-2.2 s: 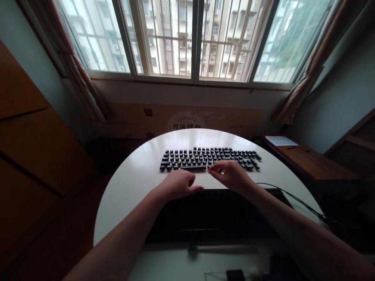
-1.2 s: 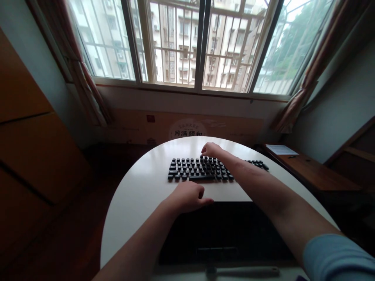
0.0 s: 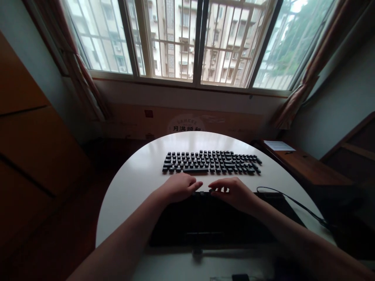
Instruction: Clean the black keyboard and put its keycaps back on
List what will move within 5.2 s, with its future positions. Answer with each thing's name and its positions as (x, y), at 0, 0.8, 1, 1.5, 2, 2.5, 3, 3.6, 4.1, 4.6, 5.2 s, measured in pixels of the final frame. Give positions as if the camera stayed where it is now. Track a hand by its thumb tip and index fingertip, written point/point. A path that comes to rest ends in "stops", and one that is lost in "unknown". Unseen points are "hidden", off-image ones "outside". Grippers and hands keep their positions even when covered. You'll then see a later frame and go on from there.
black keycap: (201, 151) (201, 151) (201, 151) (201, 151) (201, 151) (201, 151) (201, 151) (198, 140) (218, 190) (213, 193) (213, 193)
left hand: (202, 184)/(191, 192) (190, 166)/(180, 178) (190, 167)/(180, 179) (190, 167)/(180, 178) (200, 186)/(192, 190) (199, 190)/(209, 197) (196, 196)/(208, 197) (196, 193)/(206, 195) (192, 184)/(201, 187) (191, 183)/(200, 185) (200, 189)/(210, 189)
right hand: (213, 193)/(209, 190) (208, 196)/(206, 197) (208, 197)/(207, 199) (211, 194)/(209, 195) (209, 197)/(207, 195) (208, 151)/(205, 151) (198, 150)/(198, 147) (199, 141)/(197, 140) (225, 192)/(218, 191) (216, 196)/(210, 197) (226, 181)/(220, 182)

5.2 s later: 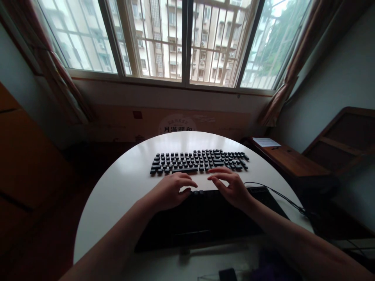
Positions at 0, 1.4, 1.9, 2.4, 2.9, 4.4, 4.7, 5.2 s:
black keycap: (195, 151) (193, 152) (192, 149) (190, 146) (212, 187) (208, 193) (207, 193) hidden
left hand: (188, 190)/(198, 189) (193, 195)/(203, 192) (194, 195)/(200, 189) (190, 193)/(196, 187) (173, 168)/(172, 174) (182, 177)/(181, 182) (189, 194)/(195, 196) (201, 202)/(206, 201)
right hand: (212, 180)/(207, 181) (190, 150)/(190, 148) (191, 150)/(191, 147) (188, 145)/(189, 144) (214, 187)/(209, 186) (213, 189)/(206, 189) (219, 193)/(207, 196) (219, 162)/(211, 164)

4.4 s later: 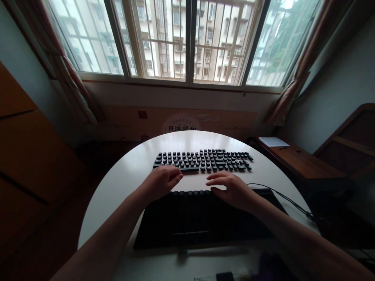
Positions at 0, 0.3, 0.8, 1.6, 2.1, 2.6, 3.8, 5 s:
black keycap: (201, 151) (201, 151) (201, 151) (201, 151) (199, 149) (206, 133) (212, 189) (212, 191)
left hand: (182, 176)/(180, 181) (188, 193)/(195, 196) (200, 202)/(206, 201) (209, 207)/(210, 201) (183, 168)/(186, 165) (190, 174)/(189, 179) (197, 185)/(188, 193) (194, 197)/(190, 194)
right hand: (213, 189)/(206, 189) (219, 193)/(207, 196) (220, 162)/(212, 164) (198, 150)/(199, 149) (196, 149)/(196, 147) (207, 135)/(205, 134) (217, 193)/(210, 195) (223, 190)/(213, 193)

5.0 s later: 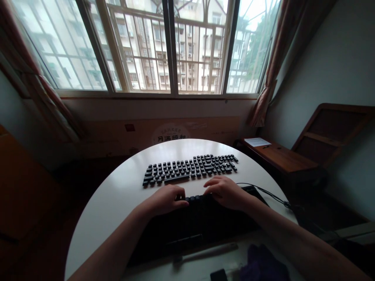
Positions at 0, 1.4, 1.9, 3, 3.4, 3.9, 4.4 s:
black keycap: (195, 158) (195, 159) (193, 159) (207, 195) stops
right hand: (213, 195)/(204, 199) (193, 155)/(194, 154) (190, 156)/(190, 154) (210, 199)/(205, 188) (211, 199)/(204, 189) (210, 200)/(202, 189) (210, 197)/(209, 197)

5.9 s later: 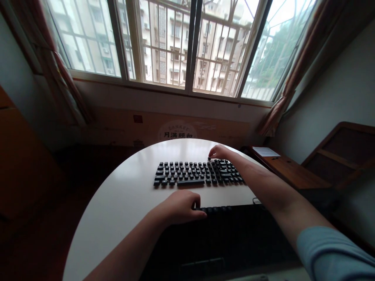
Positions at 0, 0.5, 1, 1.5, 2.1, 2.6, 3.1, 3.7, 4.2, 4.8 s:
black keycap: (210, 159) (209, 151) (239, 202) (237, 206) (237, 206) (237, 206) (238, 207) (238, 207) (235, 206) hidden
right hand: (208, 157)/(208, 155) (207, 151)/(207, 150) (241, 204)/(234, 194) (238, 209)/(235, 209) (238, 210)/(235, 209) (237, 210)/(233, 210) (242, 217)/(234, 211) (244, 210)/(237, 208) (238, 206)/(236, 208) (218, 156)/(218, 154)

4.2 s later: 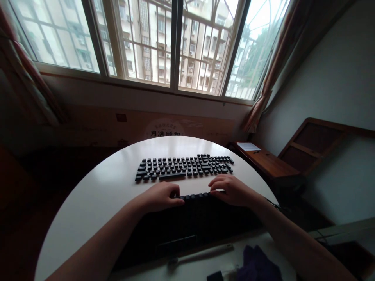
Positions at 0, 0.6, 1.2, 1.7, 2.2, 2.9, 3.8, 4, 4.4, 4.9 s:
black keycap: (199, 155) (199, 155) (197, 156) (195, 154) (216, 168) (216, 193) (216, 193) (216, 193) (216, 194) hidden
right hand: (212, 193)/(211, 195) (200, 152)/(201, 150) (197, 153)/(197, 151) (192, 152)/(192, 150) (216, 170)/(214, 167) (216, 196)/(212, 194) (217, 187)/(212, 182) (215, 191)/(210, 182) (214, 192)/(209, 185) (212, 156)/(209, 156)

